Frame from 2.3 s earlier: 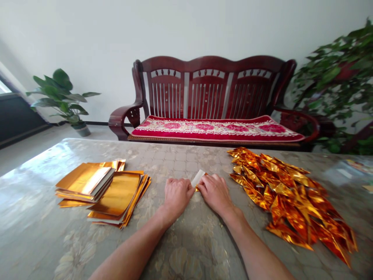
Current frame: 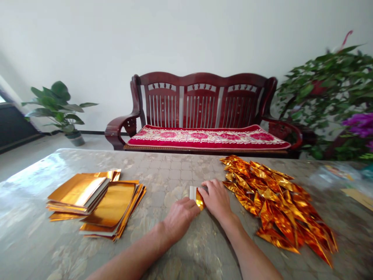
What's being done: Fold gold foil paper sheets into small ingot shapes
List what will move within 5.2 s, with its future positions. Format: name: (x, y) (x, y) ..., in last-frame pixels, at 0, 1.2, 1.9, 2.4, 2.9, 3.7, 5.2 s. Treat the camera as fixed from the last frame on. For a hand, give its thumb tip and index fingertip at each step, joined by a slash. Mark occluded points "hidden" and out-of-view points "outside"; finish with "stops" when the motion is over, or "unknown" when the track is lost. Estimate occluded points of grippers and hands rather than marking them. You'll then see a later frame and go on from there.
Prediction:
gold foil paper sheet: (197, 198) (201, 203) (200, 207) (200, 207) (200, 210) (200, 211) (200, 206)
left hand: (198, 212)/(197, 215) (200, 215)/(205, 206) (199, 215)/(201, 204) (199, 215)/(201, 204) (200, 216)/(200, 204) (199, 216)/(200, 204) (199, 215)/(198, 195)
right hand: (202, 188)/(203, 185) (203, 191)/(202, 193) (201, 192)/(198, 196) (201, 194)/(198, 197) (200, 195)/(197, 198) (200, 194)/(199, 198) (208, 199)/(198, 198)

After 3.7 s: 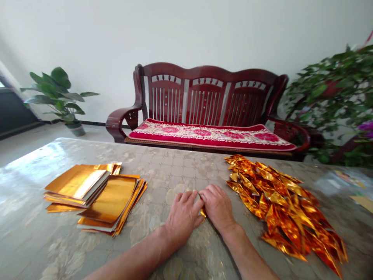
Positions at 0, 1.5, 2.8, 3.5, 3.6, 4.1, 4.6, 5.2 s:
left hand: (202, 216)/(203, 203) (202, 214)/(202, 194) (202, 213)/(201, 195) (203, 213)/(200, 195) (202, 213)/(200, 195) (203, 213)/(200, 196) (203, 213)/(204, 196) (203, 214)/(206, 199)
right hand: (203, 192)/(202, 197) (211, 198)/(201, 197) (209, 198)/(206, 199) (207, 200)/(204, 205) (207, 201)/(204, 204) (208, 201)/(203, 205) (207, 202)/(202, 205) (216, 202)/(209, 204)

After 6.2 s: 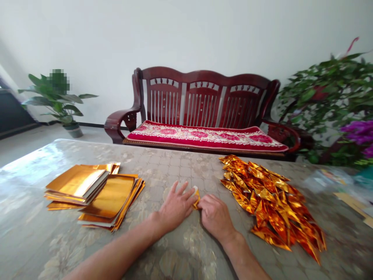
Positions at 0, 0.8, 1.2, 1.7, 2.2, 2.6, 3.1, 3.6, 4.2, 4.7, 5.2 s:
gold foil paper sheet: (196, 200) (192, 201) (191, 201) (191, 202) (191, 205) (192, 207) (192, 207) (192, 208) (191, 203) (190, 197) (191, 197)
left hand: (195, 206)/(200, 199) (188, 208)/(191, 210) (188, 206)/(191, 209) (185, 198)/(185, 190) (184, 198)/(183, 199) (185, 205)/(183, 207) (188, 211)/(190, 207) (184, 214)/(189, 211) (192, 212)/(191, 213) (186, 189)/(193, 200) (185, 192)/(185, 189)
right hand: (206, 205)/(199, 211) (202, 202)/(197, 206) (198, 199)/(197, 198) (198, 200)/(198, 195) (199, 200)/(197, 201) (199, 201)/(197, 205) (199, 201)/(202, 205) (202, 207)/(203, 209) (197, 210)/(196, 204) (198, 196)/(198, 191) (201, 197)/(201, 188)

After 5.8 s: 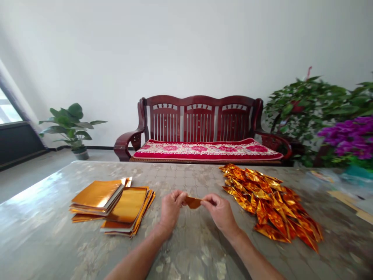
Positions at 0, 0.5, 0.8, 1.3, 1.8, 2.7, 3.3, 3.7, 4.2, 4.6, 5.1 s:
gold foil paper sheet: (193, 202) (196, 215) (194, 219) (196, 212) (198, 209) (197, 205) stops
left hand: (185, 192)/(187, 201) (194, 213)/(193, 214) (194, 214)/(194, 225) (195, 211)/(199, 211) (195, 206)/(196, 208) (194, 211)/(195, 203) (192, 209)/(195, 202) (191, 207)/(194, 202) (191, 205)/(192, 205) (196, 205)/(195, 209) (195, 204)/(194, 210)
right hand: (202, 200)/(202, 202) (198, 214)/(198, 217) (200, 212)/(199, 218) (202, 205)/(203, 212) (203, 204)/(202, 209) (201, 201)/(200, 204) (201, 201)/(200, 203) (200, 203)/(198, 203) (199, 205)/(198, 206) (200, 203)/(199, 205) (202, 201)/(199, 205)

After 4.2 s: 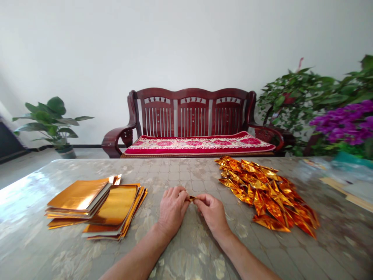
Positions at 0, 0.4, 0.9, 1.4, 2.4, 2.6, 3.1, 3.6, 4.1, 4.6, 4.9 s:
gold foil paper sheet: (191, 198) (193, 197) (193, 197) (194, 201) (200, 197) (201, 197) (200, 198) (193, 195) (194, 198) (194, 201) (193, 202)
left hand: (187, 200)/(187, 200) (192, 200)/(191, 204) (190, 199)/(189, 205) (192, 203)/(191, 208) (195, 200)/(196, 193) (195, 201)/(195, 197) (195, 201)/(195, 197) (184, 192)/(183, 189) (185, 196)/(184, 198) (184, 200)/(185, 201) (185, 201)/(187, 203)
right hand: (195, 199)/(194, 200) (196, 197)/(195, 199) (198, 195)/(195, 199) (196, 196)/(193, 199) (208, 186)/(207, 192) (208, 187)/(207, 193) (207, 187)/(206, 193) (203, 193)/(204, 195) (202, 198)/(205, 204) (203, 202)/(201, 201) (203, 204)/(198, 201)

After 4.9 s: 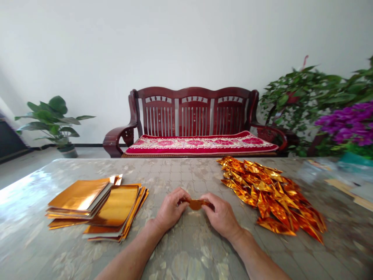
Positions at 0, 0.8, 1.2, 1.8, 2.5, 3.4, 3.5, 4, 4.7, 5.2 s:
left hand: (186, 203)/(189, 204) (186, 203)/(187, 204) (188, 205)/(190, 208) (190, 206)/(193, 208) (190, 203)/(196, 204) (193, 204)/(198, 204) (193, 203)/(198, 202) (194, 206)/(197, 207) stops

